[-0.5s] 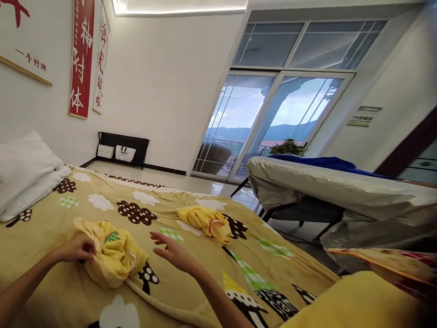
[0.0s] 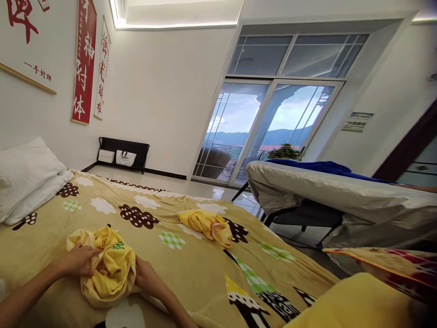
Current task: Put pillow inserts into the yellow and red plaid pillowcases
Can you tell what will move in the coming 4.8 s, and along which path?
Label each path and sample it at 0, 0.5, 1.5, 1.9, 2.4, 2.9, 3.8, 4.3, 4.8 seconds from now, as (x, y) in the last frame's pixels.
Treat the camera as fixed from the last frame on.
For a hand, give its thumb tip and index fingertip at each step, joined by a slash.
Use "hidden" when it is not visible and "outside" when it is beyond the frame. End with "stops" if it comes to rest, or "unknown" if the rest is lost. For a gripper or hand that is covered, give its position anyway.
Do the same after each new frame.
yellow rabbit-print pillowcase: (106, 264) (137, 246) (103, 284) (125, 191) (125, 260) (126, 261) (126, 267) (147, 226) (135, 247)
left hand: (92, 269)/(101, 250) (80, 212)/(79, 217) unknown
right hand: (131, 269)/(120, 257) (200, 232)/(200, 242) (121, 252)/(117, 241) (194, 180)/(197, 196) (201, 281)/(191, 260) (205, 264)/(201, 270) (133, 195)/(131, 201) (218, 149)/(208, 151) (206, 168)/(207, 176)

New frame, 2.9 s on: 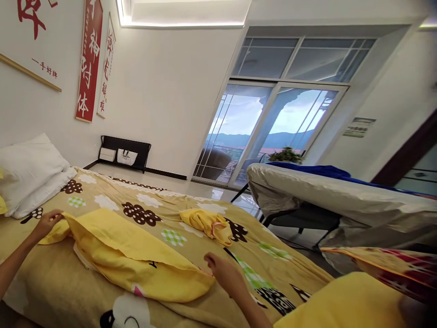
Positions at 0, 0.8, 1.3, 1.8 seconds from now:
yellow rabbit-print pillowcase: (133, 255) (140, 254) (158, 220) (147, 239)
left hand: (65, 215)/(65, 217) (127, 226)/(127, 218) (112, 211)/(114, 210) (91, 207)/(88, 209)
right hand: (208, 260)/(203, 266) (145, 192)/(142, 198) (230, 149)/(219, 151) (216, 167)/(216, 176)

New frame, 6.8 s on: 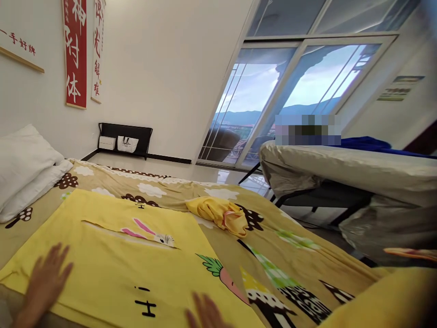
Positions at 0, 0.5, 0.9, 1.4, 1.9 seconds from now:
yellow rabbit-print pillowcase: (130, 264) (127, 260) (129, 249) (129, 229) (127, 234)
left hand: (68, 268)/(70, 246) (116, 243)/(118, 229) (64, 222)/(64, 212) (107, 204)/(106, 198) (105, 202)/(106, 195)

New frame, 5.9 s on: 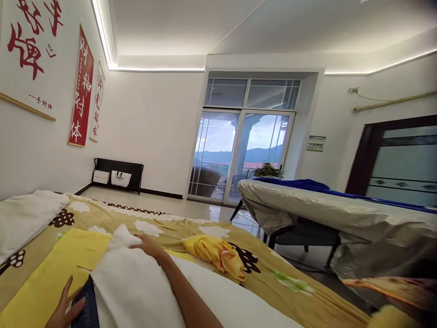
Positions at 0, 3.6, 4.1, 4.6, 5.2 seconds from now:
yellow rabbit-print pillowcase: (61, 273) (56, 292) (60, 288) (52, 320) (62, 320)
white pillow insert: (181, 292) (179, 279) (181, 288) (193, 306) (197, 294)
left hand: (82, 295)/(79, 275) (108, 251)/(115, 248) (109, 254)/(115, 244) (107, 280)/(109, 263) (100, 288)/(102, 279)

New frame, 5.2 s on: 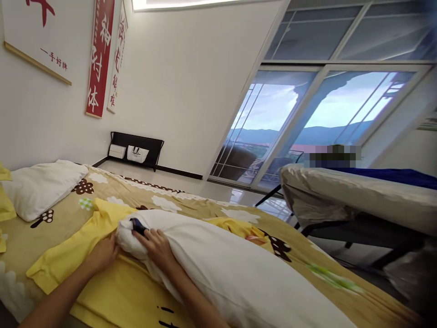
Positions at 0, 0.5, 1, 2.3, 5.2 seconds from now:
yellow rabbit-print pillowcase: (89, 269) (90, 266) (88, 261) (97, 253) (101, 246)
white pillow insert: (225, 273) (225, 273) (219, 273) (213, 264) (205, 273)
left hand: (121, 250)/(123, 242) (128, 260)/(123, 266) (130, 271)/(125, 274) (155, 227)/(155, 221) (137, 283)/(130, 283)
right hand: (144, 239)/(131, 232) (145, 267)/(135, 265) (144, 240)/(138, 230) (145, 235)/(140, 230) (180, 302)/(159, 277)

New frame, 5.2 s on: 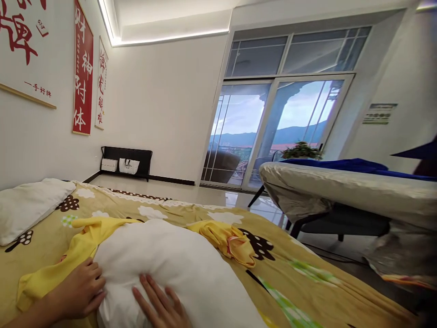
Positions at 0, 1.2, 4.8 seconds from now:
yellow rabbit-print pillowcase: (72, 260) (80, 264) (81, 293)
white pillow insert: (174, 278) (181, 269) (161, 296)
left hand: (106, 296)/(100, 297) (120, 313)/(114, 313) (115, 241)/(111, 245)
right hand: (152, 313)/(130, 288) (144, 247)/(127, 234) (176, 293)/(173, 287)

